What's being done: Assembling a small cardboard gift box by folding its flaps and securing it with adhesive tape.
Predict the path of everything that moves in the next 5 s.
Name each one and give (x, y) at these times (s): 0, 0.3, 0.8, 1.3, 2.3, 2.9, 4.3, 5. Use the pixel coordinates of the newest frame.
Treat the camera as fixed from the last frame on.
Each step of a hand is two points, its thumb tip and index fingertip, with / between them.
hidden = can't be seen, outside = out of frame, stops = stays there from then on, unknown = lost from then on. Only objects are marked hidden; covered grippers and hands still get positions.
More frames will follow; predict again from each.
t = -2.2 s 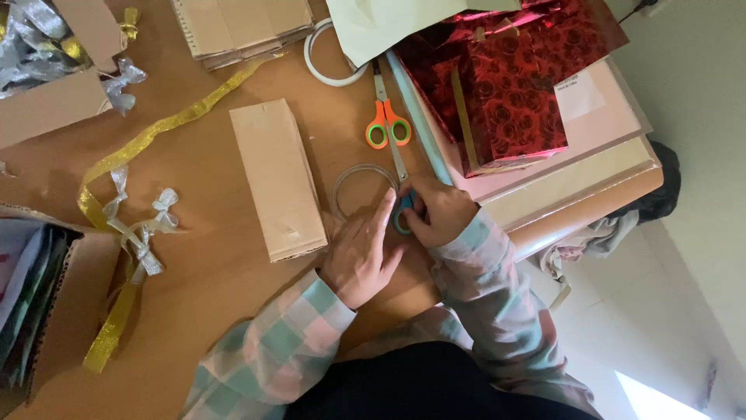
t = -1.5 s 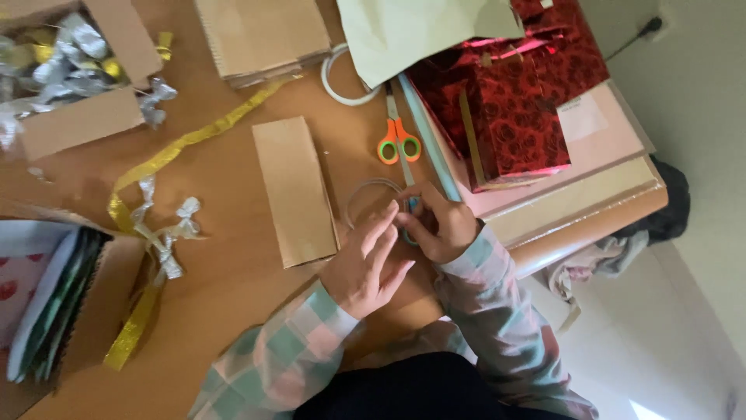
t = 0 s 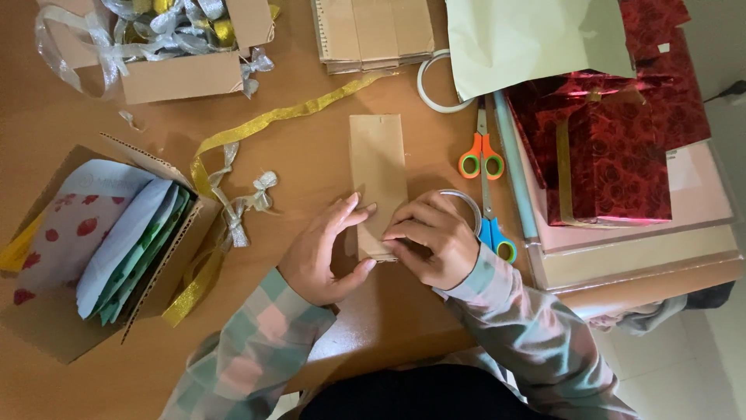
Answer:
left hand: (375, 261)/(356, 199) (374, 261)/(355, 199) (376, 260)/(354, 197) (384, 264)/(362, 195) (389, 265)/(366, 199) (389, 266)/(365, 201) (390, 260)/(366, 200) (390, 257)/(366, 201)
right hand: (387, 239)/(384, 240) (389, 237)/(387, 239) (390, 237)/(389, 240) (391, 241)/(392, 241) (392, 229)/(390, 222) (399, 233)/(388, 217) (406, 239)/(389, 219) (393, 232)/(385, 214)

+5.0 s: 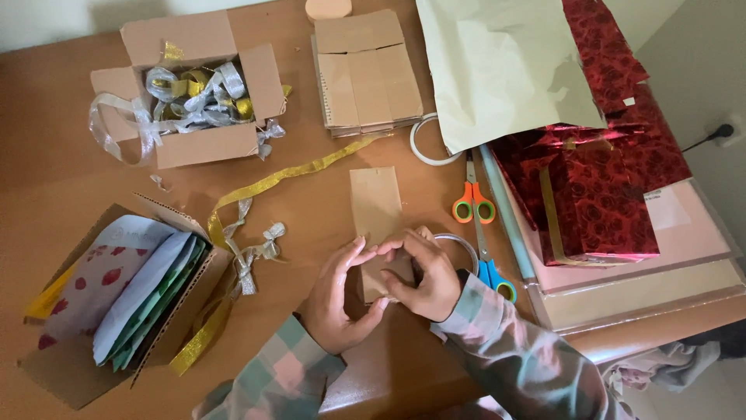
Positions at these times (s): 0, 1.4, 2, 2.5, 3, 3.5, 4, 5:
right hand: (387, 272)/(378, 255) (396, 279)/(376, 257) (391, 278)/(375, 255) (401, 279)/(376, 256) (387, 272)/(379, 254) (401, 274)/(377, 254) (402, 269)/(380, 257) (397, 282)/(378, 257)

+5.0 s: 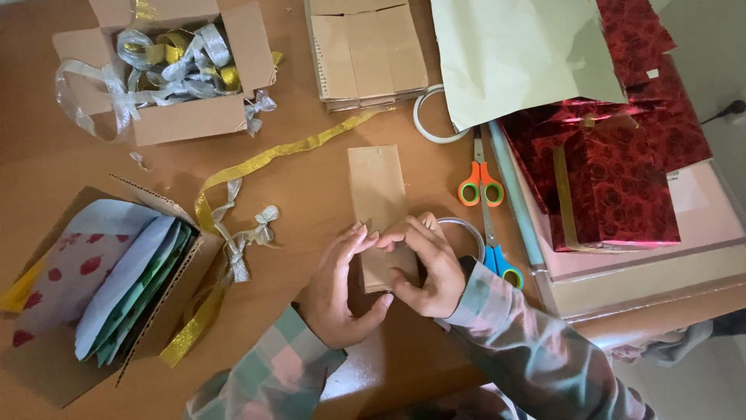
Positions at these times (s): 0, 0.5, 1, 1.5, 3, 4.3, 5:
right hand: (400, 273)/(381, 247) (400, 264)/(387, 246) (392, 273)/(383, 250) (392, 265)/(383, 248) (403, 262)/(381, 245) (387, 282)/(377, 226) (391, 280)/(369, 227)

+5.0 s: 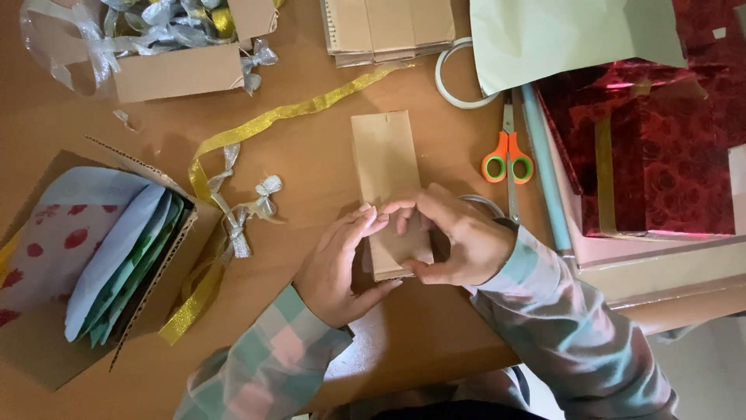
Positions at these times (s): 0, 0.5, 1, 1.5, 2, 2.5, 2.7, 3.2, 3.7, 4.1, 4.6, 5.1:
left hand: (399, 281)/(371, 212) (399, 283)/(394, 251) (393, 271)/(399, 265) (389, 272)/(392, 257) (392, 275)/(388, 253) (393, 279)/(380, 241) (393, 277)/(381, 239) (393, 278)/(377, 238) (394, 278)/(375, 237) (392, 279)/(365, 231) stops
right hand: (409, 266)/(387, 207) (412, 251)/(403, 203) (409, 257)/(397, 211) (408, 259)/(395, 214) (405, 260)/(392, 214) (405, 250)/(394, 211) (405, 262)/(390, 217) (401, 250)/(393, 214) (415, 249)/(392, 221) (400, 252)/(389, 217) (408, 253)/(390, 218) (407, 253)/(390, 222)

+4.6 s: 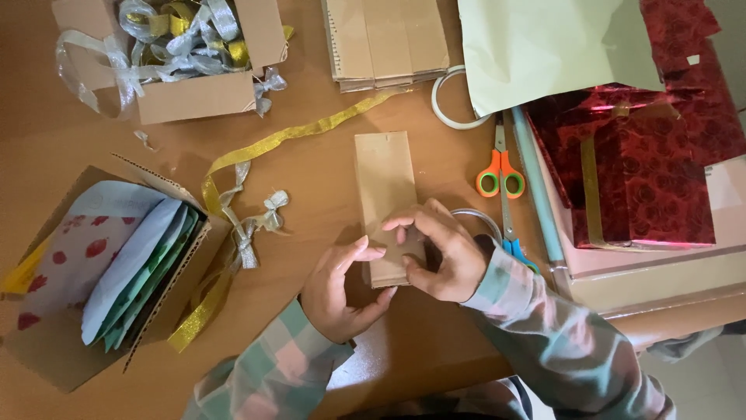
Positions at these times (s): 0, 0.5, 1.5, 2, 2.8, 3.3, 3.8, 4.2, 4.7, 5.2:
small brown cardboard box: (388, 209) (388, 210) (392, 229) (383, 246) (367, 240) (388, 223) (386, 234) (395, 242) stops
left hand: (393, 284)/(364, 237) (395, 289)/(362, 234) (389, 281)/(318, 210) (367, 292)/(314, 231) (336, 261)/(320, 183) (406, 274)/(371, 183) (409, 292)/(388, 207) (397, 280)/(390, 230) (397, 285)/(358, 206) (396, 279)/(358, 203)
right hand: (405, 261)/(387, 227) (404, 261)/(387, 231) (418, 304)/(418, 222) (389, 300)/(409, 220) (380, 271)/(365, 218) (399, 264)/(388, 216) (423, 262)/(405, 224) (407, 297)/(413, 228) (410, 293)/(423, 227) (412, 292)/(439, 223)

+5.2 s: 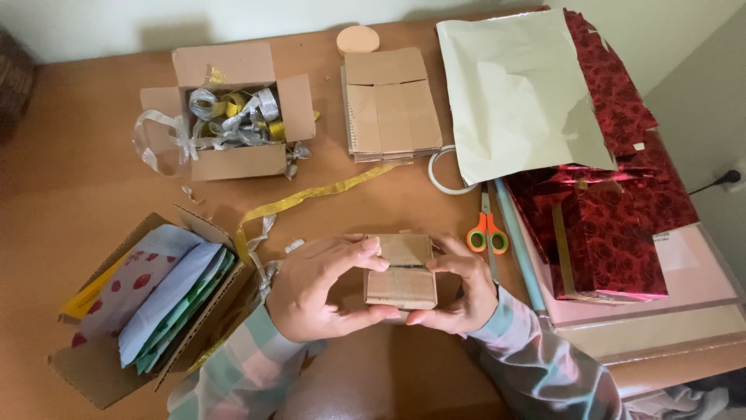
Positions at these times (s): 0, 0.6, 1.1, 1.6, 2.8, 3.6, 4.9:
left hand: (398, 309)/(372, 245) (397, 308)/(379, 241) (400, 310)/(386, 250) (398, 310)/(362, 240) (398, 310)/(371, 256) (399, 309)/(380, 257) (405, 317)/(388, 268)
right hand: (411, 321)/(431, 265) (406, 320)/(409, 269) (408, 323)/(412, 271) (408, 319)/(420, 268) (405, 321)/(421, 269) (402, 321)/(425, 267) (417, 321)/(407, 275)

